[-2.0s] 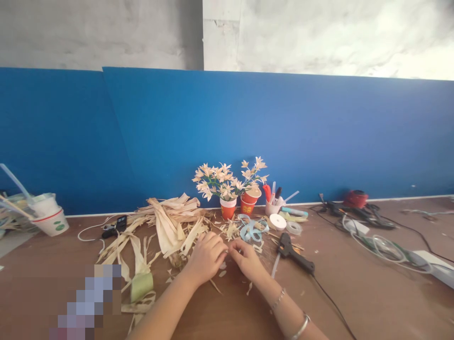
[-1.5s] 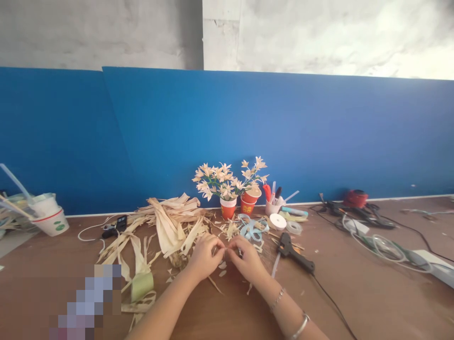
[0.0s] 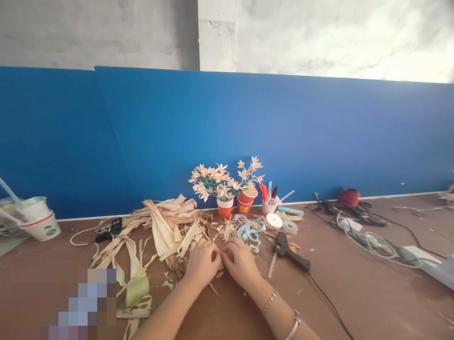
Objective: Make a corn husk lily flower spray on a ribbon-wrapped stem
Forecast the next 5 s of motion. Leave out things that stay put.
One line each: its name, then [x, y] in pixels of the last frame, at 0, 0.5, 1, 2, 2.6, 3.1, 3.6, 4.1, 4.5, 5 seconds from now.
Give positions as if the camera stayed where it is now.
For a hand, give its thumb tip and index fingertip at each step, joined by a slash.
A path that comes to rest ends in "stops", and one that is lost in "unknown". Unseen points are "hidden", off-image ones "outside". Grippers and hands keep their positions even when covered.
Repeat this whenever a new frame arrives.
large fan-shaped corn husk: [163, 234] [163, 234] [163, 234] [163, 234] [163, 234] [163, 234] [163, 234] [158, 225] [168, 234] [163, 235]
small corn husk piece: [221, 251] [207, 238] [185, 231] hidden hidden hidden hidden hidden hidden hidden
long pointed corn husk strip: [214, 288] [214, 288] [214, 288] [203, 279] [215, 251] [221, 248] [189, 225] hidden hidden hidden
left hand: [216, 253]/[218, 258] [202, 238]/[203, 245] [180, 233]/[182, 239] [193, 264]/[202, 267] [215, 248]/[217, 246] [222, 250]/[223, 249] [192, 228]/[190, 236] [195, 220]/[190, 222] [172, 191]/[172, 192] [197, 206]/[195, 211]
right hand: [226, 253]/[223, 253] [225, 260]/[222, 266] [238, 244]/[231, 234] [233, 248]/[225, 246] [217, 252]/[220, 254] [221, 249]/[226, 256] [222, 248]/[221, 254] [221, 253]/[219, 257] [223, 252]/[221, 256] [223, 244]/[219, 248]

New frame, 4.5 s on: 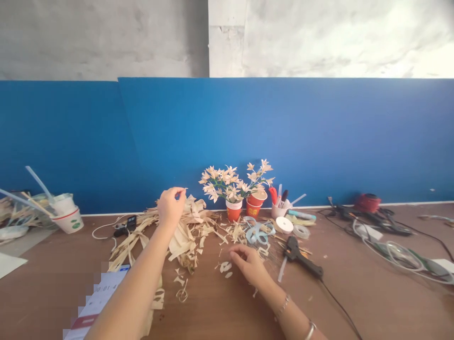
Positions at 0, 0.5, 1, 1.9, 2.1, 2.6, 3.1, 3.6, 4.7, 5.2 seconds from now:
narrow corn husk strip: hidden [201, 218] [226, 248] [230, 251] [228, 251] [225, 245] [242, 240] [227, 243] [230, 247] [235, 247]
left hand: [183, 191]/[183, 192] [207, 206]/[205, 211] [231, 237]/[225, 243] [229, 254]/[231, 254] [227, 254]/[230, 258] [213, 241]/[214, 243] [221, 237]/[218, 241] [216, 237]/[214, 240] [229, 255]/[232, 260] [238, 254]/[239, 253]
right hand: [232, 253]/[229, 257] [232, 245]/[228, 249] [226, 255]/[226, 256] [230, 250]/[231, 259] [229, 250]/[232, 258] [236, 245]/[239, 252] [243, 238]/[244, 245] [235, 246]/[233, 246] [230, 250]/[223, 255] [236, 242]/[228, 246]

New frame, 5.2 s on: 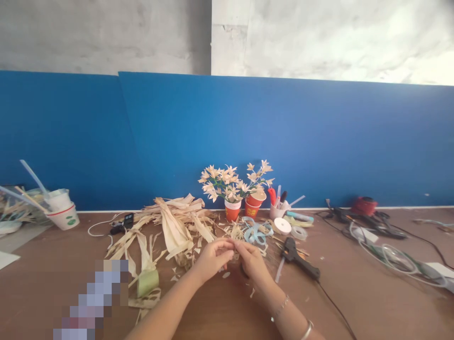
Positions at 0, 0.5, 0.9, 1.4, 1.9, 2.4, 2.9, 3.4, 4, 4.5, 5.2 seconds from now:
narrow corn husk strip: [233, 246] [233, 248] [233, 251] [234, 243] [229, 247] [230, 248] [232, 249] [233, 249] [231, 251] [225, 251] [224, 250]
left hand: [236, 254]/[237, 253] [233, 255]/[233, 261] [227, 259]/[228, 264] [227, 246]/[225, 251] [226, 247]/[226, 251] [228, 240]/[224, 243] [233, 254]/[229, 251] [232, 253]/[231, 244] [230, 265]/[233, 247] [223, 262]/[227, 261] [226, 258]/[226, 254]
right hand: [235, 242]/[226, 245] [240, 239]/[238, 247] [245, 236]/[253, 251] [249, 234]/[240, 237] [246, 238]/[239, 239] [233, 253]/[239, 262] [227, 255]/[234, 266] [236, 245]/[242, 257] [232, 249]/[237, 260] [227, 253]/[236, 264] [228, 256]/[234, 265]

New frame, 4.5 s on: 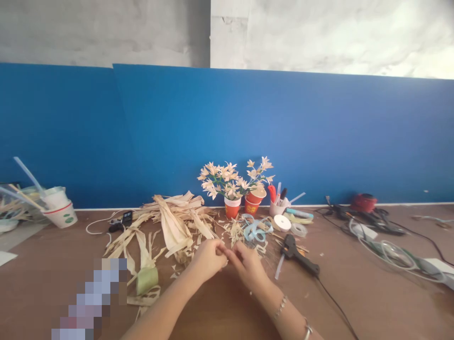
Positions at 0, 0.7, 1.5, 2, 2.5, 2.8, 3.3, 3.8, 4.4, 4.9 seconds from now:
narrow corn husk strip: [224, 248] [223, 247] [235, 247] [234, 249] [236, 250] [233, 250] [233, 250] [233, 248] [228, 249] [229, 244]
left hand: [223, 259]/[226, 258] [225, 255]/[225, 252] [229, 251]/[231, 256] [231, 255]/[237, 259] [229, 257]/[238, 255] [228, 254]/[233, 253] [229, 250]/[231, 253] [230, 251]/[233, 255] [223, 248]/[225, 252] [229, 245]/[227, 252]
right hand: [227, 251]/[235, 261] [227, 253]/[233, 262] [235, 237]/[236, 251] [231, 240]/[233, 255] [231, 239]/[234, 255] [231, 240]/[234, 258] [232, 239]/[227, 238] [231, 239]/[230, 235] [229, 245]/[230, 253] [230, 242]/[232, 249]

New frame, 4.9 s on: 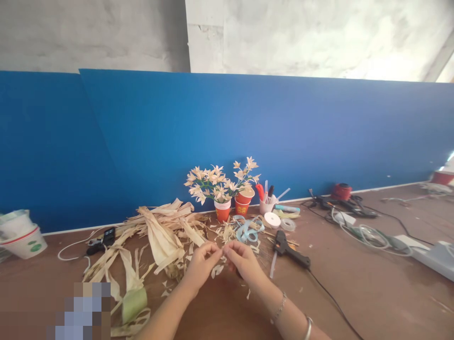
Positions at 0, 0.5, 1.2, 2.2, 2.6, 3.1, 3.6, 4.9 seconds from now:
narrow corn husk strip: [222, 249] [219, 247] [223, 250] [221, 249] [226, 250] [208, 237] [221, 245] [227, 252]
left hand: [222, 250]/[221, 258] [211, 244]/[208, 249] [220, 251]/[222, 251] [225, 249]/[224, 253] [227, 251]/[227, 259] [206, 233]/[207, 233] [220, 245]/[220, 247] [228, 255]/[230, 264]
right hand: [223, 247]/[226, 254] [227, 247]/[226, 247] [226, 248]/[226, 251] [224, 249]/[221, 248] [229, 245]/[229, 252] [251, 229]/[259, 241] [226, 247]/[222, 242] [229, 243]/[234, 250]

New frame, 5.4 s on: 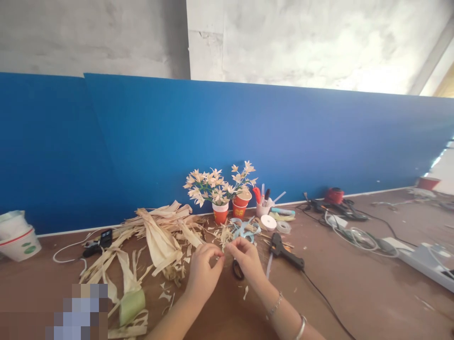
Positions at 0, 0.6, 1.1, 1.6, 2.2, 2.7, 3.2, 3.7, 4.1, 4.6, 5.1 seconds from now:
black hot glue gun: [283, 250] [280, 244] [289, 232] [235, 251] [235, 255] [235, 256] [236, 256] [238, 254] [235, 264] [279, 247] [283, 250]
narrow corn husk strip: [223, 253] [217, 250] [215, 247] [212, 246] [213, 248] [214, 248] [214, 248] [215, 246] [211, 246] stops
left hand: [223, 256]/[225, 259] [217, 250]/[217, 254] [214, 249]/[214, 253] [209, 248]/[210, 252] [210, 250]/[213, 254] [211, 250]/[213, 254] [211, 249]/[213, 255] [211, 249]/[214, 252] [208, 248]/[209, 251] [206, 245]/[208, 249] [205, 245]/[206, 248]
right hand: [228, 243]/[232, 251] [276, 248]/[274, 241] [283, 238]/[282, 233] [230, 256]/[235, 260] [230, 261]/[235, 264] [231, 262]/[236, 264] [232, 261]/[236, 263] [232, 259]/[237, 262] [239, 269]/[240, 266] [288, 257]/[284, 248] [223, 258]/[219, 260]

